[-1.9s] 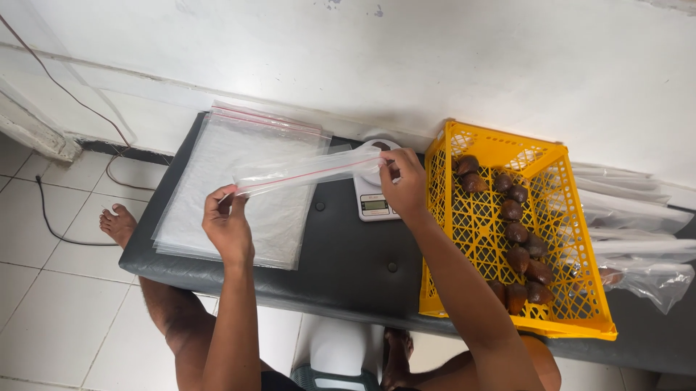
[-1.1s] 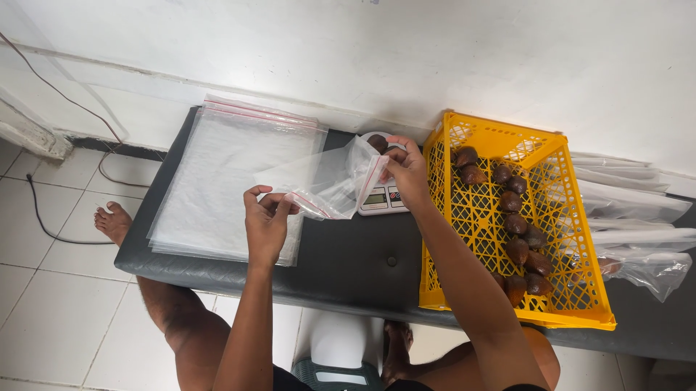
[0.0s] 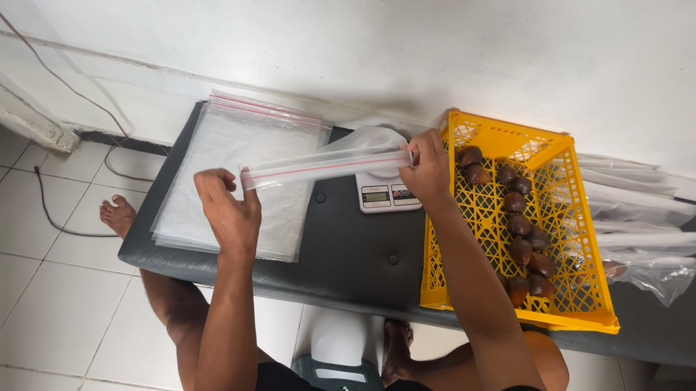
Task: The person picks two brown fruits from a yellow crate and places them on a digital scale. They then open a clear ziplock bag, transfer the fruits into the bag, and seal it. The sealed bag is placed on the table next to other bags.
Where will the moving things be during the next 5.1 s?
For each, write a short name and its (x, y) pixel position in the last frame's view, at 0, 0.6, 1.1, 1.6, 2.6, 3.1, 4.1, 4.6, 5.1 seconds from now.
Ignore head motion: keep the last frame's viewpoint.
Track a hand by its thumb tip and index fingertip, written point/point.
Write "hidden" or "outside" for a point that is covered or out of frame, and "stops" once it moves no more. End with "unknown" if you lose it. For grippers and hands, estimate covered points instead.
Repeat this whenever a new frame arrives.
clear ziplock bag: (329, 163) (315, 175) (328, 176) (315, 192) (326, 176) (324, 164) (291, 210) (293, 212) (298, 229)
left hand: (237, 173)/(235, 179) (250, 194)/(241, 190) (271, 199)/(260, 193) (233, 212)/(223, 210) (247, 199)/(238, 187) (230, 177)/(232, 182) (225, 247)/(221, 242) (235, 242)/(234, 237) (229, 259)/(233, 244)
right hand: (407, 145)/(411, 151) (384, 162)/(378, 153) (390, 161)/(393, 146) (382, 169)/(381, 170) (391, 172)/(390, 161) (400, 153)/(402, 160) (358, 237)/(358, 231) (357, 233)/(353, 225) (378, 233)/(367, 219)

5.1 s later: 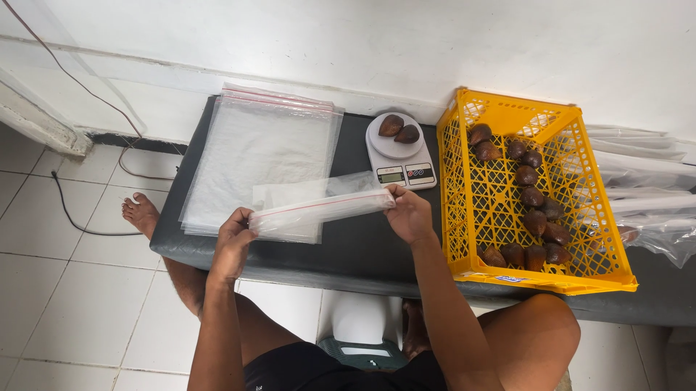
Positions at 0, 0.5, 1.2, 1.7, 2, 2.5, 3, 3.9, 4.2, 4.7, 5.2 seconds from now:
clear ziplock bag: (321, 203) (327, 202) (325, 203) (320, 197) (324, 193) (325, 204) (329, 213) (325, 208) (332, 214) (336, 191) (329, 205)
left hand: (258, 235)/(260, 221) (277, 227)/(265, 217) (263, 214)/(259, 218) (263, 228)/(259, 221) (273, 225)/(268, 214) (272, 233)/(267, 223) (272, 236)/(267, 236) (240, 230)/(240, 216) (254, 227)/(256, 208) (253, 215)/(258, 205) (276, 233)/(266, 226)
right hand: (398, 203)/(386, 191) (388, 206)/(396, 189) (391, 210)/(388, 204) (382, 214)/(380, 205) (386, 208)/(386, 198) (393, 194)/(394, 191) (395, 192)/(392, 187) (401, 205)/(395, 192) (407, 202)/(399, 192) (416, 202)/(415, 194) (387, 221)/(386, 210)

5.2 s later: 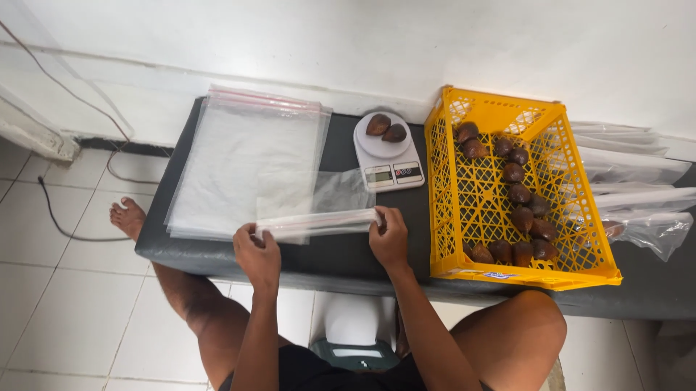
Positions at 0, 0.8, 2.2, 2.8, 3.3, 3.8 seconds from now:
clear ziplock bag: (318, 206) (324, 199) (326, 210) (323, 203) (335, 215) (337, 223)
left hand: (264, 235)/(254, 229) (269, 230)/(266, 225) (256, 224)/(252, 214) (257, 223)/(251, 219) (275, 233)/(269, 225) (283, 230)/(284, 237)
right hand: (376, 221)/(374, 210) (389, 212)/(390, 201) (394, 206)/(394, 196) (388, 211)/(390, 201) (396, 210)/(398, 201) (390, 213)/(384, 215)

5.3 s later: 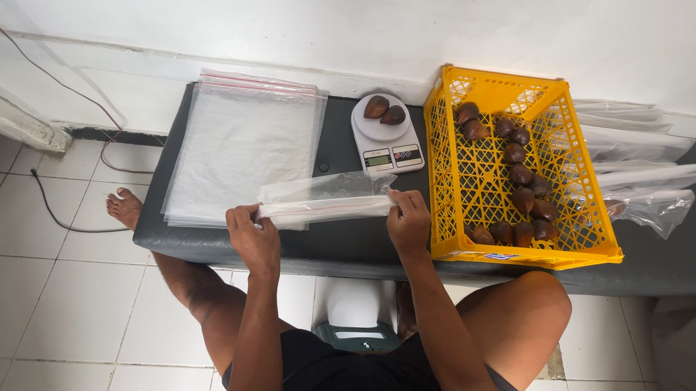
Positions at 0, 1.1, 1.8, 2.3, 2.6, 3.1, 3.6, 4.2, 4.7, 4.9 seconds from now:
clear ziplock bag: (326, 201) (346, 200) (340, 220) (338, 207) (340, 209) (339, 204) (339, 202) (342, 197) (347, 205) (354, 204)
left hand: (256, 213)/(255, 212) (280, 219)/(273, 212) (278, 219)/(278, 219) (286, 222)/(276, 212) (275, 214)/(273, 204) (263, 201)/(255, 207) (270, 212)/(267, 202) (278, 213)/(268, 209) (325, 211)/(335, 200) (337, 207)/(345, 203)
right hand: (397, 199)/(390, 192) (412, 194)/(416, 185) (403, 184)/(405, 204) (394, 205)/(394, 194) (403, 201)/(403, 194) (413, 193)/(418, 191) (401, 205)/(395, 192) (406, 198)/(410, 185) (400, 196)/(401, 193) (405, 197)/(413, 185)

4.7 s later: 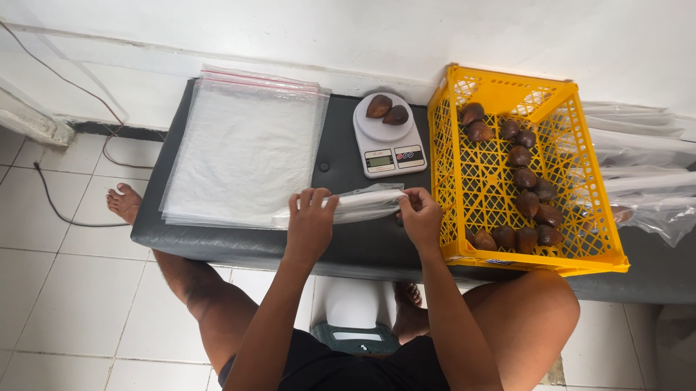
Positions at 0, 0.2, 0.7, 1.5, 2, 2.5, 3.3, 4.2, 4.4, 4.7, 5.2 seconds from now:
clear ziplock bag: (346, 206) (353, 206) (363, 214) (380, 207) (375, 211) (378, 210) (378, 191) stops
dark brown fruit: (396, 115) (396, 115) (396, 115) (396, 115) (399, 111) (407, 119) (385, 182) stops
reddish-brown fruit: (378, 106) (378, 106) (378, 106) (378, 106) (378, 106) (378, 106) (378, 106) (379, 118) (379, 139) (372, 180) (356, 193)
left hand: (324, 212)/(334, 201) (336, 208)/(344, 204) (359, 197)/(363, 189) (350, 203)/(348, 195) (370, 231)/(377, 207) (347, 228)/(341, 194) (343, 201)/(327, 176) (340, 201)/(329, 179) (341, 201)/(332, 181) (340, 201)/(332, 178) (337, 200)/(322, 176)
right hand: (401, 198)/(401, 195) (405, 200)/(414, 187) (373, 220)/(372, 199) (410, 145)/(416, 127) (402, 136)/(390, 118) (405, 133)/(404, 116) (371, 166)/(358, 157) (391, 129)/(374, 113) (387, 147)/(375, 133) (380, 189)/(361, 172) (403, 173)/(411, 177)

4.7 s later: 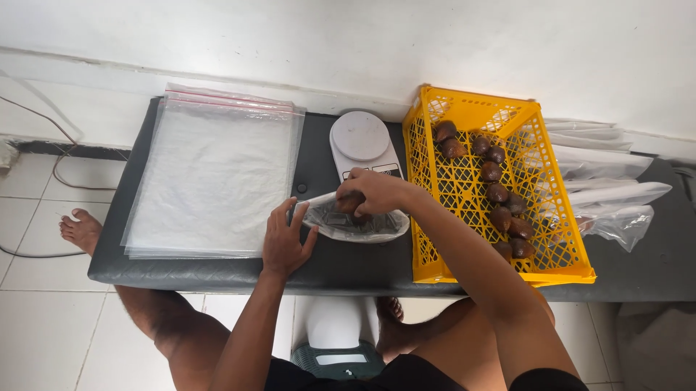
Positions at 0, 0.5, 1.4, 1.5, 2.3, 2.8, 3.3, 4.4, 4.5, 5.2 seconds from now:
clear ziplock bag: (357, 219) (351, 216) (351, 214) (351, 212) (349, 190) (338, 204) (332, 197) (344, 190) (343, 186) (338, 194)
dark brown fruit: (360, 217) (360, 217) (360, 217) (360, 217) (363, 202) (347, 217) (343, 206) (358, 202) (357, 199) (352, 210)
reddish-brown fruit: (349, 202) (333, 215) (333, 215) (333, 215) (328, 204) (318, 218) (315, 211) (324, 212) (321, 208) (321, 215)
left hand: (317, 226)/(308, 203) (313, 225)/(298, 201) (304, 214)/(295, 209) (308, 214)/(296, 208) (296, 195)/(298, 199) (276, 211)/(280, 203) (272, 202)/(269, 196) (256, 205)/(277, 205) (261, 208)/(273, 202) (270, 212)/(270, 203)
right hand: (358, 213)/(338, 196) (380, 195)/(387, 197) (388, 202)/(383, 204) (384, 198)/(382, 200) (401, 175)/(390, 148) (392, 188)/(380, 166) (396, 176)/(395, 164) (405, 158)/(405, 162) (414, 154)/(409, 161) (404, 171)/(402, 163)

